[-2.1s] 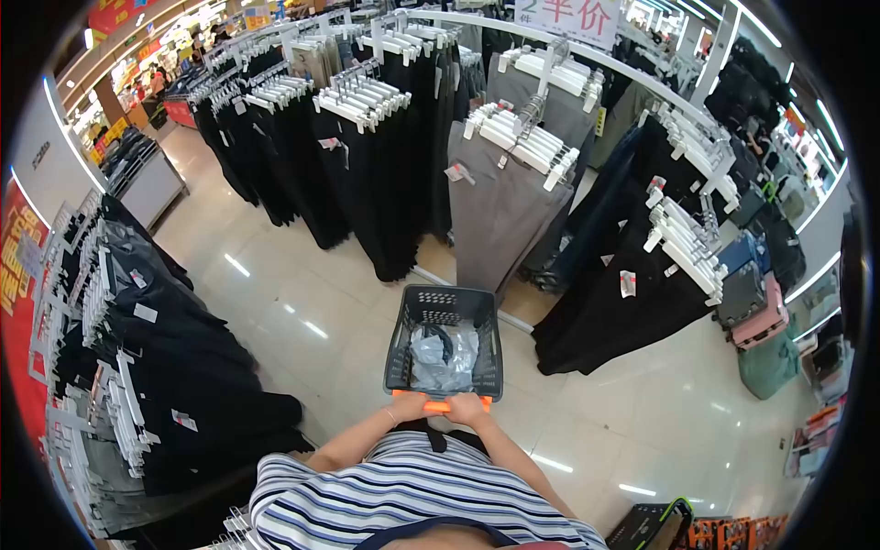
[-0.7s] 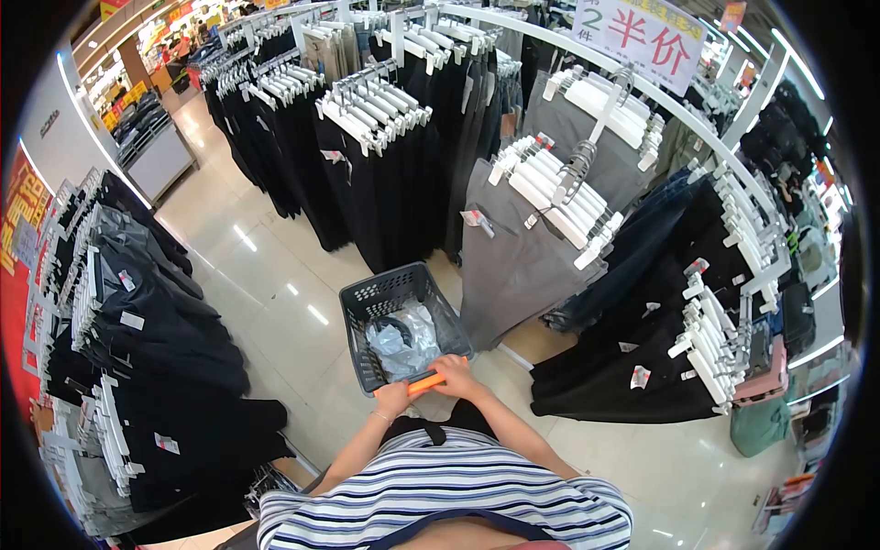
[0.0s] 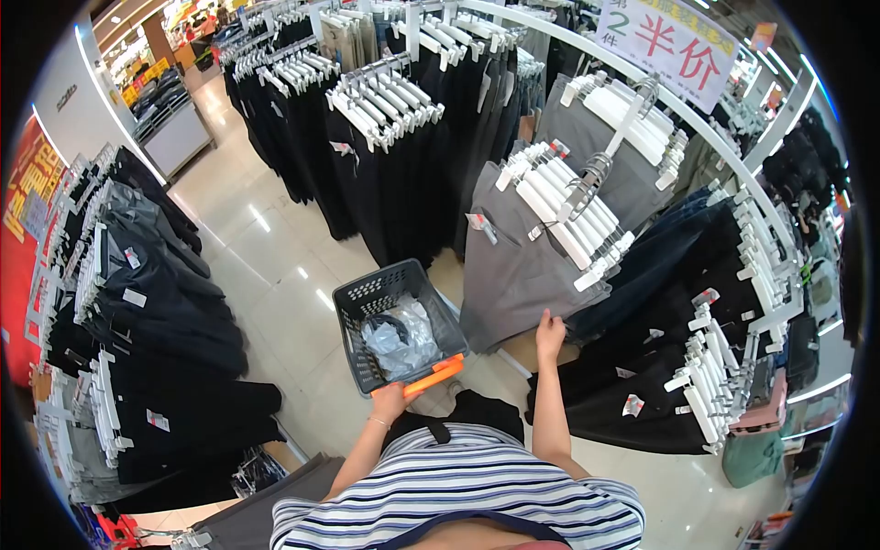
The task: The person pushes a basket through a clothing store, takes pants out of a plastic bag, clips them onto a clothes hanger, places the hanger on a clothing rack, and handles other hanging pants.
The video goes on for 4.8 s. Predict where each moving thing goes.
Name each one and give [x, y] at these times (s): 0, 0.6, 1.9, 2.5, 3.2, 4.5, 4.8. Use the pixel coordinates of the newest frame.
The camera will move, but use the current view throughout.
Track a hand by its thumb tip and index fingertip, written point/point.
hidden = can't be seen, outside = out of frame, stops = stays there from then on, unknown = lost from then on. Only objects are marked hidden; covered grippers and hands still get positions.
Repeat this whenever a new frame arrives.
gray pants on white hanger: [523, 268] [519, 282] [523, 297] [518, 292] [517, 279] stops
left hand: [422, 394]/[403, 392] [485, 381]/[471, 351] [485, 347]/[484, 347] [496, 365]/[495, 367] [505, 345]/[498, 347] stops
right hand: [543, 312]/[549, 314] [535, 323]/[528, 321] [556, 346]/[535, 337] [539, 345]/[525, 341] [529, 351]/[524, 347] [526, 354]/[516, 355] [522, 348]/[517, 344]

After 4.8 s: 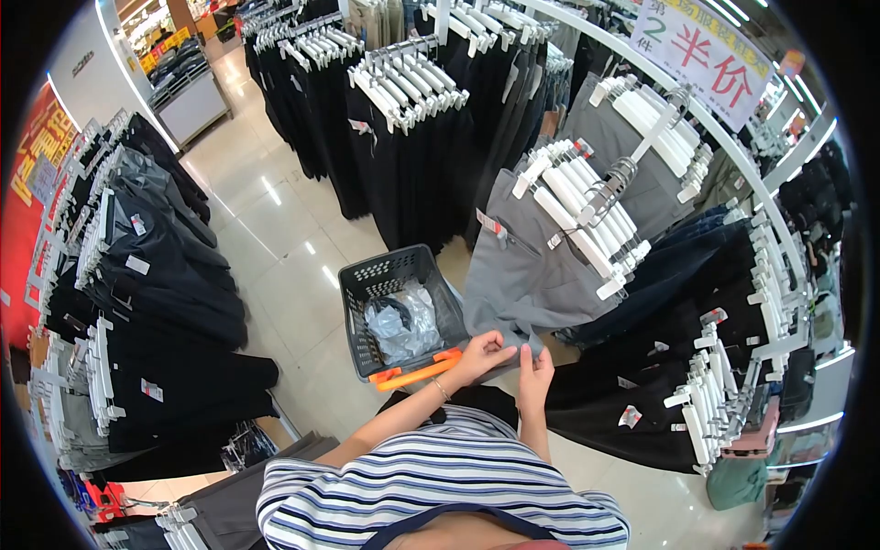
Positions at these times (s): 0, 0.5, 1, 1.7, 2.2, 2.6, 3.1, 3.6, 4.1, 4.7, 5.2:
black shopping basket with orange handle: [400, 313] [400, 313] [400, 313] [405, 312] [402, 310] [397, 319] [372, 291] [334, 252] [294, 213] [263, 180] [247, 162]
gray pants on white hanger: [524, 275] [523, 283] [522, 296] [521, 292] [527, 266] [527, 266] [527, 266] [527, 266] [527, 266] hidden hidden
left hand: [510, 349]/[503, 347] [510, 351]/[515, 342] [487, 313]/[489, 312] [453, 342]/[443, 339] [438, 375]/[412, 380] [446, 380]/[421, 388] [430, 330]/[407, 345] [377, 269]/[359, 286] [322, 211]/[311, 229] [279, 170]/[269, 188] [254, 155]/[246, 170]
right hand: [528, 349]/[523, 344] [552, 339]/[544, 328] [584, 330]/[570, 326] [553, 341]/[553, 320] [469, 361]/[461, 338] [453, 369]/[447, 366] [433, 325]/[425, 322] [384, 270]/[380, 266] [331, 218]/[333, 215] [290, 179]/[290, 178] [265, 161]/[266, 158]

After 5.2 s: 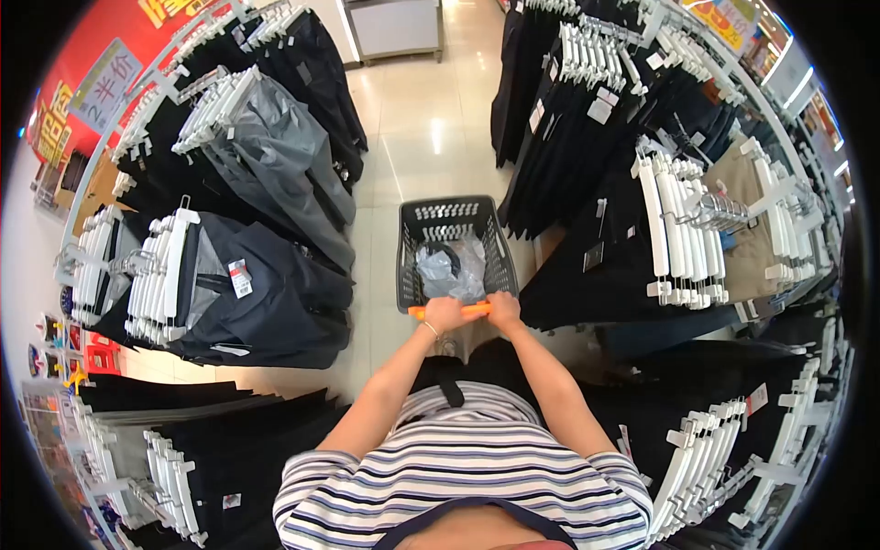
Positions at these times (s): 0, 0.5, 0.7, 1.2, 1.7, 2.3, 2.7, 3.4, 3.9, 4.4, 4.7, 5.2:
black shopping basket with orange handle: [454, 256] [446, 180] [446, 152] [440, 109] [430, 75] [443, 63] [453, 60] [455, 59] [452, 37] [451, 21] stops
navy pants on white hanger: [557, 144] [557, 144] [557, 144] [557, 144] [557, 144] [565, 140] [555, 144] [551, 141] [557, 121] [548, 114] [554, 125] [541, 109]
left hand: [481, 317]/[455, 315] [474, 245]/[451, 248] [469, 216]/[446, 221] [459, 166]/[438, 172] [449, 133]/[431, 138] [449, 108]/[432, 113] [448, 103]/[432, 106] [445, 98]/[433, 105] [470, 80]/[465, 83] [521, 67]/[521, 73] [517, 53]/[523, 59] [488, 13]/[499, 20]
right hand: [486, 308]/[489, 303] [479, 245]/[480, 243] [474, 221]/[475, 218] [464, 171]/[467, 164] [509, 139]/[527, 137] [525, 121]/[530, 125] [533, 125]/[532, 125] [520, 113]/[534, 112] [558, 71]/[553, 80] [552, 46]/[551, 51] [568, 34]/[571, 42] [585, 44]/[588, 54]

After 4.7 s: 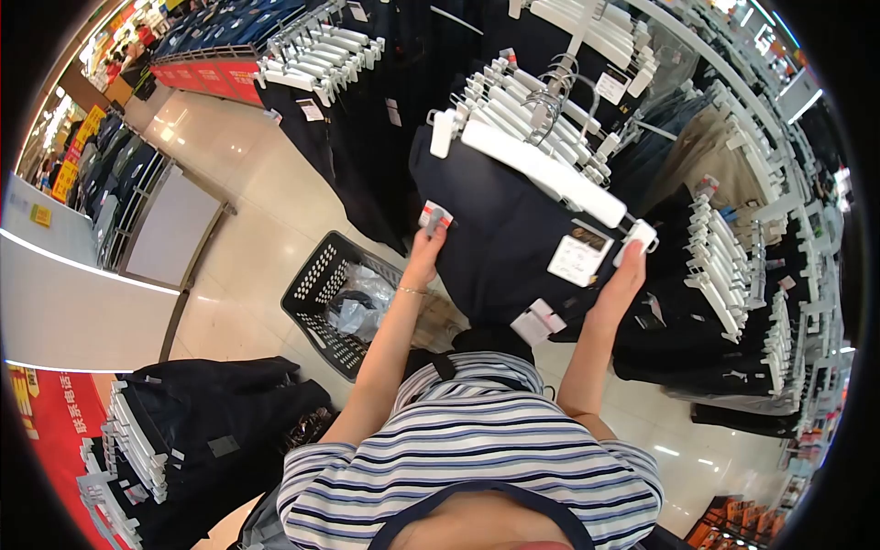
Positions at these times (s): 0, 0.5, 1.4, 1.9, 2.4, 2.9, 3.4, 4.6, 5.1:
navy pants on white hanger: [506, 234] [491, 236] [398, 252] [351, 272] [430, 204] [499, 257] [487, 231] [494, 217] [485, 203]
left hand: [441, 225]/[448, 220] [377, 229]/[395, 215] [342, 260]/[359, 257] [294, 300]/[299, 270] [442, 205]/[454, 203] [432, 180]/[423, 176] [435, 153]/[439, 165] [450, 139]/[448, 135] [454, 115]/[446, 114]
right hand: [638, 243]/[620, 229] [658, 239]/[635, 223] [409, 309]/[424, 263] [439, 264]/[428, 253] [515, 312]/[520, 257] [610, 267]/[604, 249] [568, 219]/[571, 214] [571, 204]/[576, 203] [571, 185]/[578, 185]

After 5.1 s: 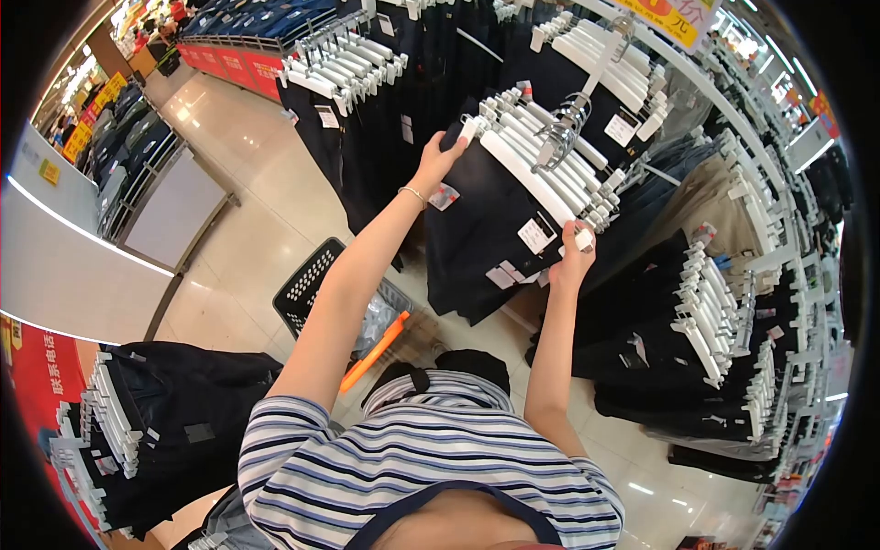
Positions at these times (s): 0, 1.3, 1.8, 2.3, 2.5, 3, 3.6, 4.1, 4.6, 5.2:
black shopping basket with orange handle: [334, 305] [334, 305] [334, 305] [334, 305] [334, 305] [311, 319] [280, 324] [221, 283] [170, 265] [131, 289]
navy pants on white hanger: [484, 231] [492, 252] [487, 275] [475, 275] [468, 270] [460, 237] [460, 237] [460, 237] hidden hidden
left hand: [465, 141]/[457, 139] [441, 260]/[445, 264] [424, 268]/[436, 278] [421, 295]/[425, 291] [410, 313]/[407, 306] [367, 368]/[357, 372] [356, 346]/[350, 361] [290, 309]/[287, 319] [226, 285]/[231, 300] [177, 284]/[186, 291]
right hand: [570, 223]/[576, 223] [526, 294]/[528, 292] [534, 316]/[523, 309] [521, 321]/[516, 314] [505, 328]/[513, 319] [387, 352]/[371, 342] [368, 335]/[366, 327] [298, 295]/[297, 290] [238, 277]/[238, 273] [180, 271]/[180, 269]

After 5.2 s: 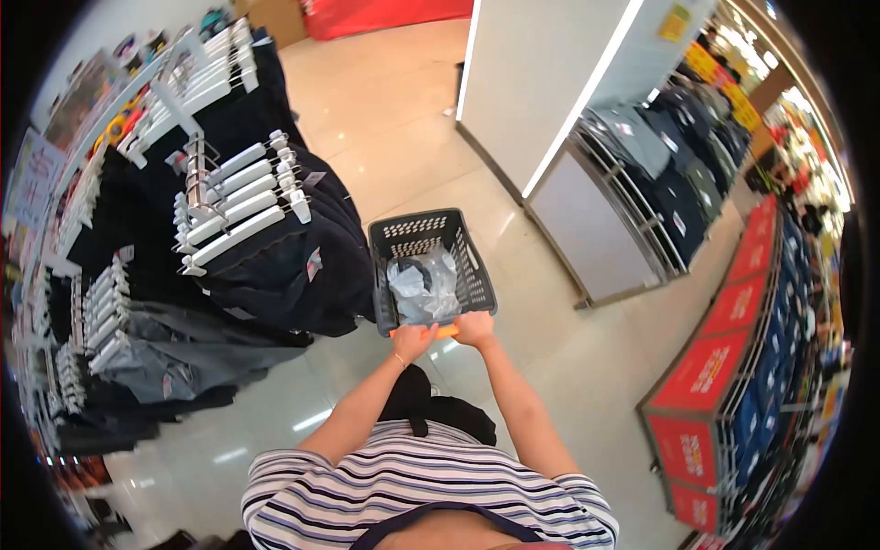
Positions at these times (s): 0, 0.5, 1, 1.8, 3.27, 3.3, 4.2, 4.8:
black shopping basket with orange handle: [429, 272] [401, 183] [376, 119] [328, 89] [238, 97] [236, 98] [193, 119] [190, 137]
left hand: [436, 328]/[426, 335] [407, 227]/[400, 240] [365, 156]/[362, 162] [337, 107]/[340, 114] [258, 94]/[263, 97] [256, 94]/[261, 98] [205, 120]/[209, 121] [203, 160]/[210, 162]
right hand: [456, 333]/[461, 330] [430, 231]/[432, 225] [397, 158]/[399, 158] [360, 97]/[359, 97] [265, 80]/[263, 82] [263, 81]/[261, 83] [216, 107]/[215, 109] [204, 111]/[202, 113]

